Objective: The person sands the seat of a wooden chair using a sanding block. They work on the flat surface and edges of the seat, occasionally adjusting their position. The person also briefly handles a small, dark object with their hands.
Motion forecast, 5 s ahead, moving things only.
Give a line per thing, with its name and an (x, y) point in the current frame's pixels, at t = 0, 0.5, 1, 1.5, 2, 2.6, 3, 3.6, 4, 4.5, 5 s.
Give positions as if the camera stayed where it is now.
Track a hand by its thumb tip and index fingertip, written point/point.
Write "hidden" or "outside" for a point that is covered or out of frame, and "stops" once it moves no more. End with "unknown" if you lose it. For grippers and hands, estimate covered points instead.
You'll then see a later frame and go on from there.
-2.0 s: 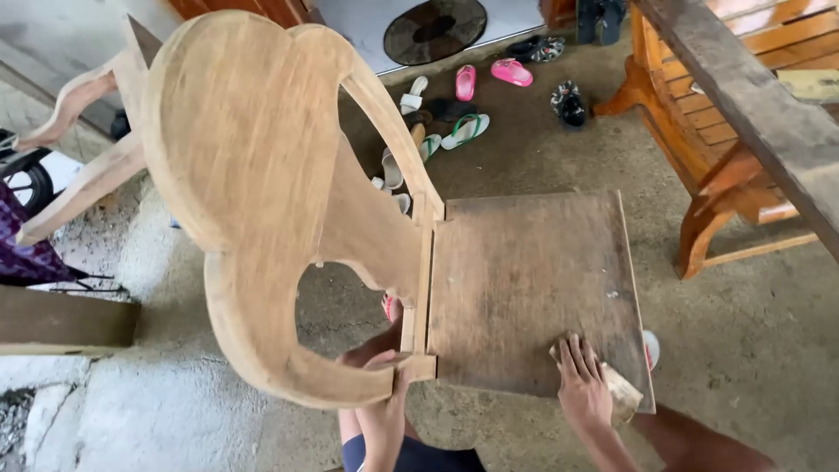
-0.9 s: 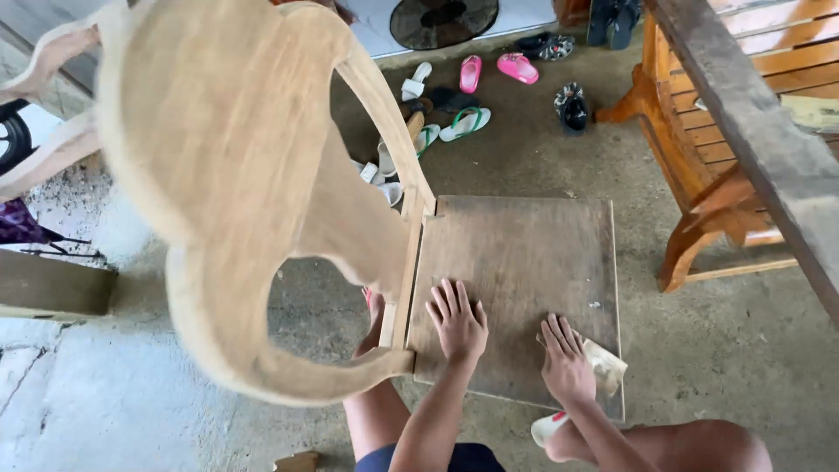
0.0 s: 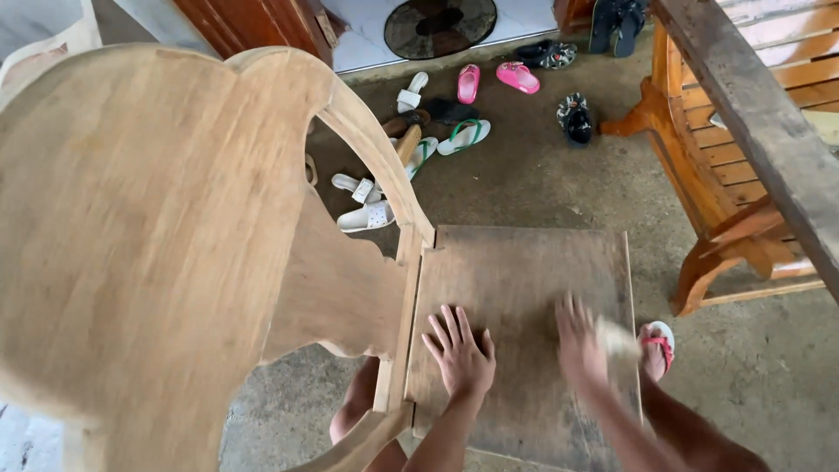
unfinished wooden chair: (446, 321) (461, 309) (457, 303) (456, 308) (457, 324) (454, 336) (467, 319) (466, 314) (466, 318) (464, 315) (466, 322)
folded sandpaper piece: (600, 334) (604, 386) (612, 336) (591, 251) (547, 353) (451, 303) (450, 288) (453, 275) (448, 283) (445, 302) (434, 274)
left hand: (486, 333)/(458, 308) (489, 339)/(464, 312) (492, 333)/(465, 307) (488, 335)/(460, 310) (545, 312)/(550, 310) (495, 284)/(478, 267) (471, 276)/(475, 254) (475, 266)/(481, 242) (465, 274)/(471, 253) (463, 290)/(468, 262) (450, 263)/(460, 246)
right hand: (579, 343)/(560, 304) (570, 375)/(557, 356) (581, 322)/(567, 299) (565, 244)/(560, 250) (538, 318)/(538, 310) (582, 294)/(595, 287) (585, 284)/(592, 278) (585, 280)/(593, 274) (585, 282)/(592, 275) stops

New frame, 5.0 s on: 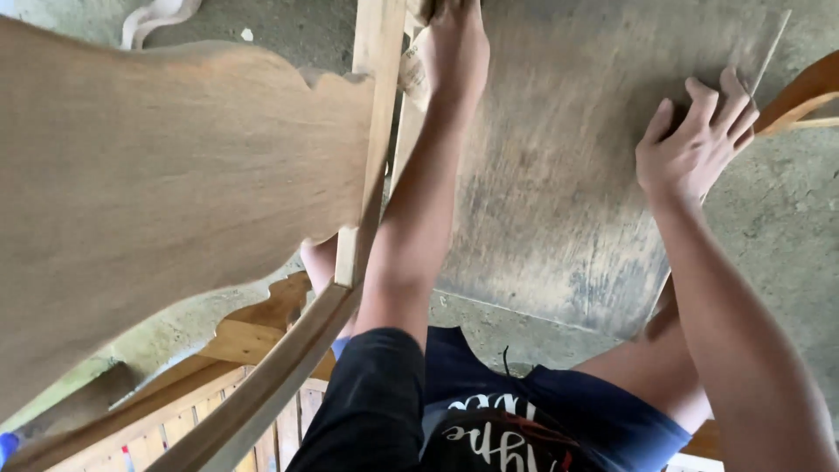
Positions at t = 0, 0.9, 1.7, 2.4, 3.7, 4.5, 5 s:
unfinished wooden chair: (465, 142) (469, 123) (466, 137) (469, 128) (442, 133) (452, 154) (445, 158)
folded sandpaper piece: (426, 52) hidden (434, 43) (433, 82) (585, 187) (610, 24) (599, 73)
right hand: (677, 99)/(695, 85) (682, 89)/(701, 76) (680, 93)/(699, 80) (684, 91)/(706, 76) (518, 172)/(518, 146) (549, 31)/outside (551, 72)/(548, 27)

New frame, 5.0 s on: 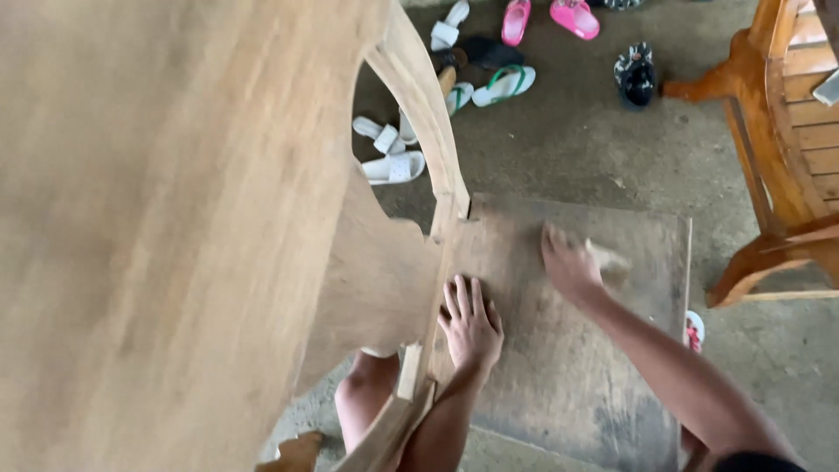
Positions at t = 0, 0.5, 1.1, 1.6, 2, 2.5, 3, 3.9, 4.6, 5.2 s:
unfinished wooden chair: (485, 312) (486, 308) (490, 293) (490, 285) (490, 293) (488, 287) (489, 290) (489, 286) (491, 291) (493, 283)
folded sandpaper piece: (590, 257) (599, 236) (605, 238) (608, 240) (600, 233) (599, 215) (593, 232) (578, 208) (621, 230) (633, 244)
right hand: (557, 255)/(550, 230) (551, 227)/(556, 230) (578, 250)/(559, 214) (576, 250)/(549, 222) (575, 231)/(546, 199) (571, 241)/(546, 208) (559, 234)/(537, 215) (550, 234)/(527, 202) (587, 237)/(570, 207) (608, 248)/(589, 213)

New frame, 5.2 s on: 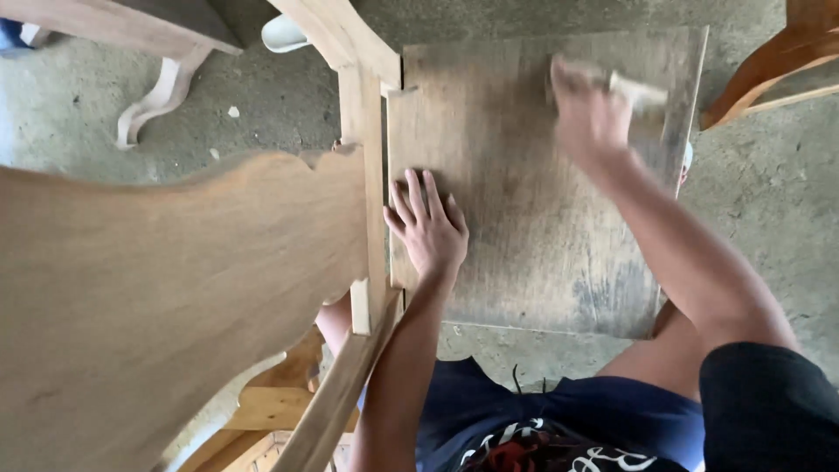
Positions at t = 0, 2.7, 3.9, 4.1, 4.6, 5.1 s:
unfinished wooden chair: (443, 181) (465, 186) (458, 179) (453, 182) (461, 176) (450, 177)
folded sandpaper piece: (616, 92) hidden (615, 175) (599, 213) (626, 267) (730, 62)
right hand: (585, 102)/(559, 56) (701, 123)/(703, 102) (594, 157)/(629, 126) (583, 184)/(611, 161) (622, 223)/(637, 221) (751, 18)/(744, 49)

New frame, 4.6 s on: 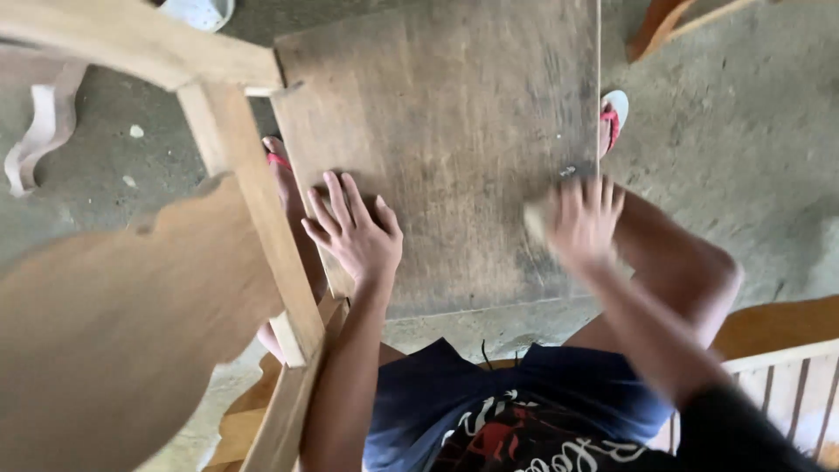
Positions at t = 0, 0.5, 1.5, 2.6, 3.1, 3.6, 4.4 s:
unfinished wooden chair: (367, 177) (358, 178) (401, 113) (461, 195) (430, 220) (431, 207) (344, 264)
folded sandpaper piece: (566, 229) outside (633, 188) (593, 283) (490, 287) (410, 286) (338, 352)
left hand: (377, 202)/(346, 178) (380, 203)/(346, 178) (325, 201)/(298, 200) (339, 280)/(356, 272) (303, 250)/(338, 236) (309, 239)/(338, 228) (293, 368)/(301, 341)
right hand: (555, 185)/(570, 180) outside (659, 145)/(652, 151) (551, 286)/(525, 280) (471, 307)/(448, 284) (393, 304)/(382, 289) (299, 326)/(309, 296)

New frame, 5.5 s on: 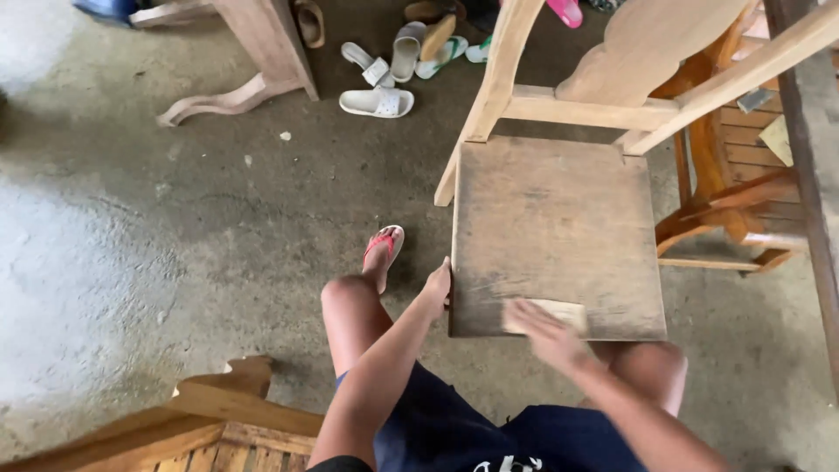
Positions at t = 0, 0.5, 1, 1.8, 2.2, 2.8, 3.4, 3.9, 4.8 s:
unfinished wooden chair: (553, 177) (556, 181) (550, 257) (539, 270) (540, 273) (543, 267) (545, 269) (542, 257) (538, 242)
folded sandpaper piece: (548, 316) (569, 322) (487, 307) (530, 329) (553, 314) (533, 296) (495, 289) (540, 273) (533, 225)
left hand: (452, 259)/(455, 270) (452, 249)/(455, 267) (454, 249)/(459, 270) (453, 251)/(444, 269) (454, 252)/(440, 267) (456, 248)/(442, 266) (456, 245)/(445, 264) (458, 239)/(462, 261) (457, 238)/(458, 249)
right hand: (523, 326)/(503, 321) (538, 324)/(523, 314) (480, 317)/(463, 312) (508, 345)/(494, 335) (523, 322)/(510, 322) (506, 305)/(492, 301) (472, 295)/(465, 294) (517, 276)/(501, 276) (509, 222)/(501, 227)

